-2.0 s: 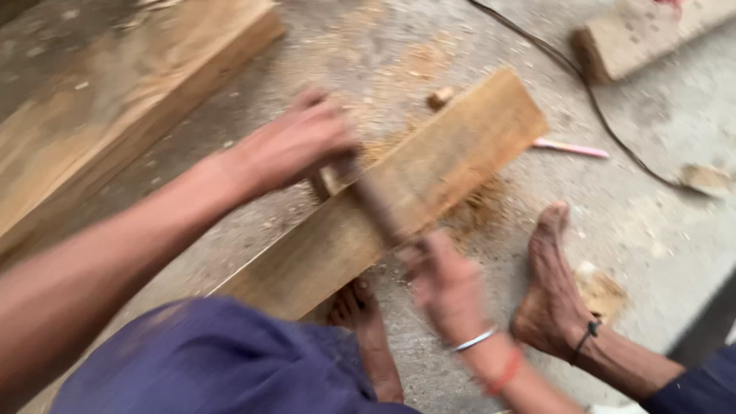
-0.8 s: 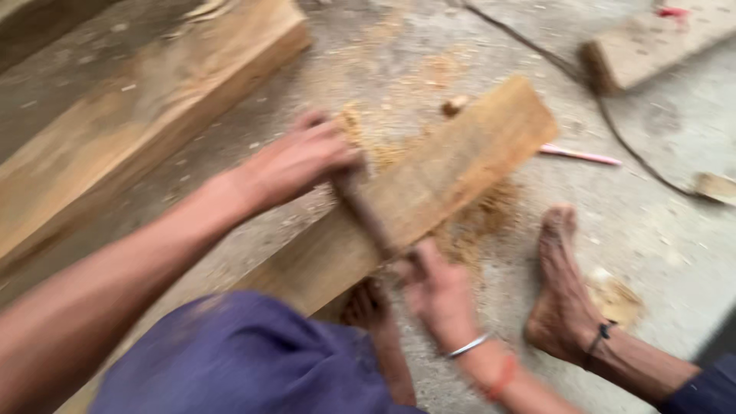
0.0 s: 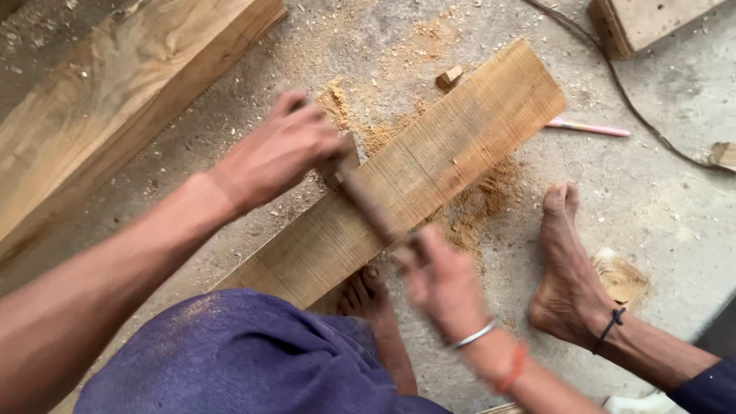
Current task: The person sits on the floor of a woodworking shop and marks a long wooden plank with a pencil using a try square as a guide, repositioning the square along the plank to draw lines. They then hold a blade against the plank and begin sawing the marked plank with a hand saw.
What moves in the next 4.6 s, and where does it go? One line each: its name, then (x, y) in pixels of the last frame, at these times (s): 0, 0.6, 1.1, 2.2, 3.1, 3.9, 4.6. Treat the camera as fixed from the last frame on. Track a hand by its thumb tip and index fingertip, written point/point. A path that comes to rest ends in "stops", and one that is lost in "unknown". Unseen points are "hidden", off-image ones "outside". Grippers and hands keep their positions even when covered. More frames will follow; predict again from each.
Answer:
long wooden plank: (339, 228) (339, 228) (339, 228) (339, 228) (339, 228) (339, 228) (270, 257)
wooden try square: (366, 205) (363, 203) (350, 200) (415, 144) (350, 204) (437, 24) (340, 124)
left hand: (342, 156)/(337, 164) (341, 155)/(336, 163) (317, 160)/(335, 164) (393, 105)/(374, 110) (324, 167)/(331, 169) (378, 84)/(364, 30) (333, 185)/(295, 152)
right hand: (404, 248)/(420, 245) (398, 245)/(417, 243) (390, 253)/(411, 247) (442, 208)/(460, 208) (390, 259)/(409, 253) (530, 11)/(525, 27) (467, 3)/(461, 13)

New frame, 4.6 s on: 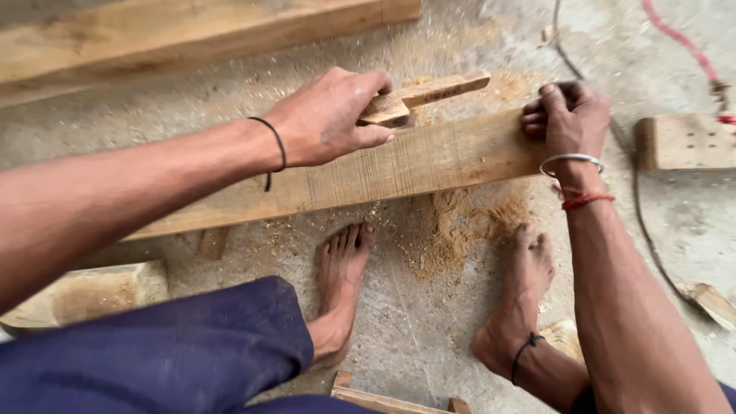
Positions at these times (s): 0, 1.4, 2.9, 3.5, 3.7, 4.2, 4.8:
long wooden plank: (305, 178) (282, 181) stops
wooden try square: (420, 95) (389, 135) (435, 148) stops
pink pencil: hidden (588, 192) (538, 135) (538, 133) (538, 133) (533, 132) (551, 106)
left hand: (390, 134)/(377, 101) (348, 130)/(355, 119) (401, 166)/(409, 126) (403, 165)/(412, 126) (403, 165)/(410, 125) (404, 161)/(406, 127) (406, 154)/(406, 128)
right hand: (548, 82)/(541, 89) (590, 203)/(602, 198) (498, 157)/(504, 144) (502, 154)/(507, 143) (502, 153)/(506, 142) (498, 153)/(504, 144) (536, 110)/(528, 118)

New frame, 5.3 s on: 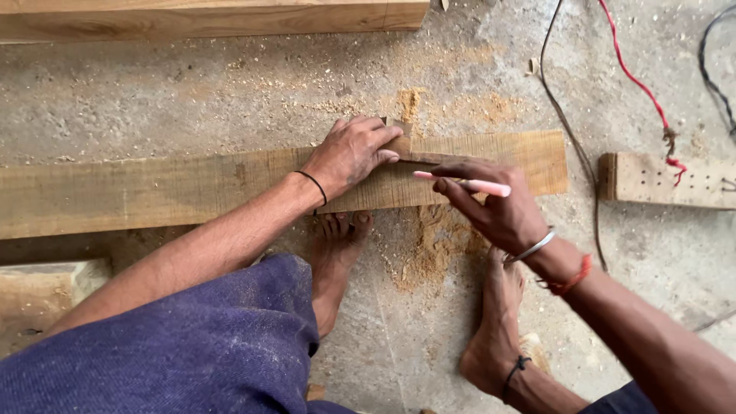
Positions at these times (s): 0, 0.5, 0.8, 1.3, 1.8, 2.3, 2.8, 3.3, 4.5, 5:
wooden try square: (420, 158) (417, 156) (419, 155) (420, 155) (426, 156) (423, 155) (425, 155) (426, 159) (432, 205) (433, 209)
pink pencil: (462, 183) (465, 183) (445, 184) (453, 183) (483, 184) (490, 181) (486, 182) (500, 150) (503, 166) (513, 171)
left hand: (398, 161)/(400, 135) (399, 158)/(401, 135) (397, 159)/(404, 134) (398, 159)/(404, 135) (400, 159)/(405, 136) (400, 157)/(402, 134) (399, 157)/(403, 135) (397, 166)/(402, 137) (385, 231)/(415, 221) (386, 235)/(411, 221)
right hand: (442, 185)/(430, 171) (443, 183)/(430, 163) (429, 184)/(418, 166) (435, 186)/(425, 166) (463, 184)/(453, 165) (467, 181)/(457, 164) (470, 183)/(457, 167) (494, 160)/(498, 161) (495, 191)/(491, 183) (501, 198)/(495, 190)

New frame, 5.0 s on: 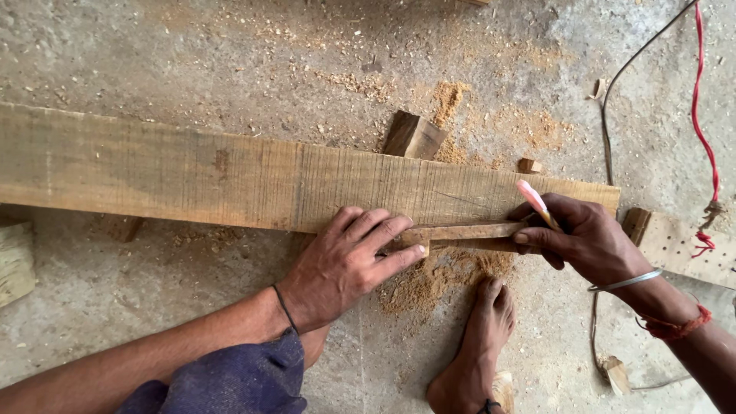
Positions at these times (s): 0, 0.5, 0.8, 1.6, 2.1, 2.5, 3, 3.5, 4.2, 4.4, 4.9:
pink pencil: (541, 208) (556, 206) (557, 207) (560, 208) (562, 208) (560, 208) (604, 167) (526, 202) (508, 210) (545, 203) (563, 202)
left hand: (387, 257)/(419, 248) (388, 260)/(418, 251) (390, 262)/(416, 251) (391, 263)/(417, 248) (393, 266)/(417, 252) (392, 266)/(417, 251) (401, 257)/(423, 242) stops
right hand: (520, 236)/(513, 221) (524, 235)/(516, 218) (525, 238)/(518, 220) (527, 236)/(520, 221) (530, 236)/(521, 220) (528, 234)/(521, 222) (573, 179)/(554, 200) (492, 208)/(476, 205) (479, 220)/(470, 211) (511, 215)/(501, 210) (522, 216)/(514, 207)

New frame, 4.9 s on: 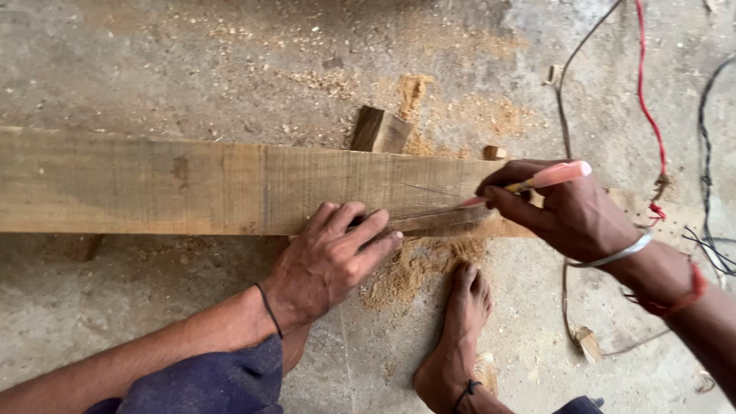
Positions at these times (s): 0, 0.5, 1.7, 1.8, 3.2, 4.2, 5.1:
long wooden plank: (253, 190) (253, 190) (258, 175) (257, 167) (257, 158) (240, 70) (254, 145)
wooden try square: (412, 222) (416, 218) (601, 96) (601, 94) (594, 103) (589, 54) (468, 172)
pink pencil: (524, 185) (492, 204) (606, 173) (607, 172) (614, 176) (613, 126) (568, 189)
left hand: (371, 254)/(392, 235) (376, 255)/(394, 234) (298, 232)/(306, 132) (298, 229)/(308, 128) (288, 206)/(303, 121) (286, 43)/(241, 54) (267, 98)/(230, 114)
right hand: (488, 201)/(480, 194) (497, 212)/(487, 194) (589, 173)/(580, 184) (592, 171)/(582, 182) (598, 179)/(586, 194) (594, 125)/(580, 139) (564, 201)/(565, 196)

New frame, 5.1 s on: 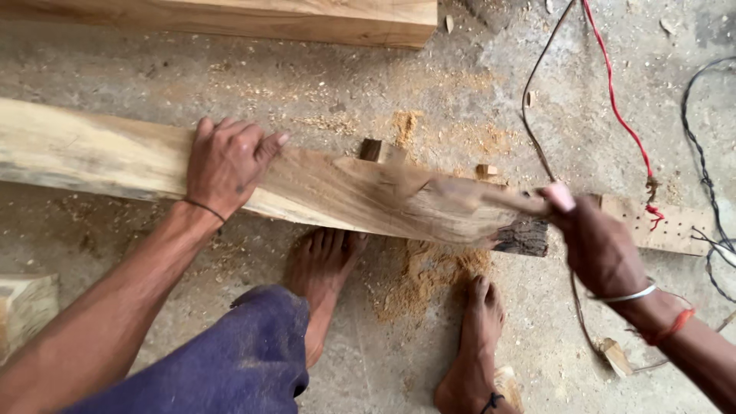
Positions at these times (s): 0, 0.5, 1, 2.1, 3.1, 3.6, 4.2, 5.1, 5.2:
long wooden plank: (276, 182) (276, 185) (276, 185) (274, 207) stops
wooden try square: (466, 192) (399, 245) (404, 229) (398, 255) stops
pink pencil: (559, 199) (485, 225) (459, 218) (500, 233) (485, 251) (486, 249) (487, 248) (451, 227) (446, 223)
left hand: (285, 142)/(257, 159) (372, 273)/(361, 222) (359, 254)/(355, 220) (349, 277)/(350, 244) (349, 282)/(350, 249) (351, 280)/(351, 247) (351, 277)/(368, 254) (349, 270)/(365, 257) (348, 269)/(366, 257)
right hand: (557, 210)/(558, 206) (484, 222)/(475, 211) (461, 235)/(455, 206) (493, 240)/(485, 215) (474, 268)/(467, 237) (474, 266)/(466, 236) (473, 267)/(468, 237) (428, 237)/(418, 232) (423, 239)/(412, 234)

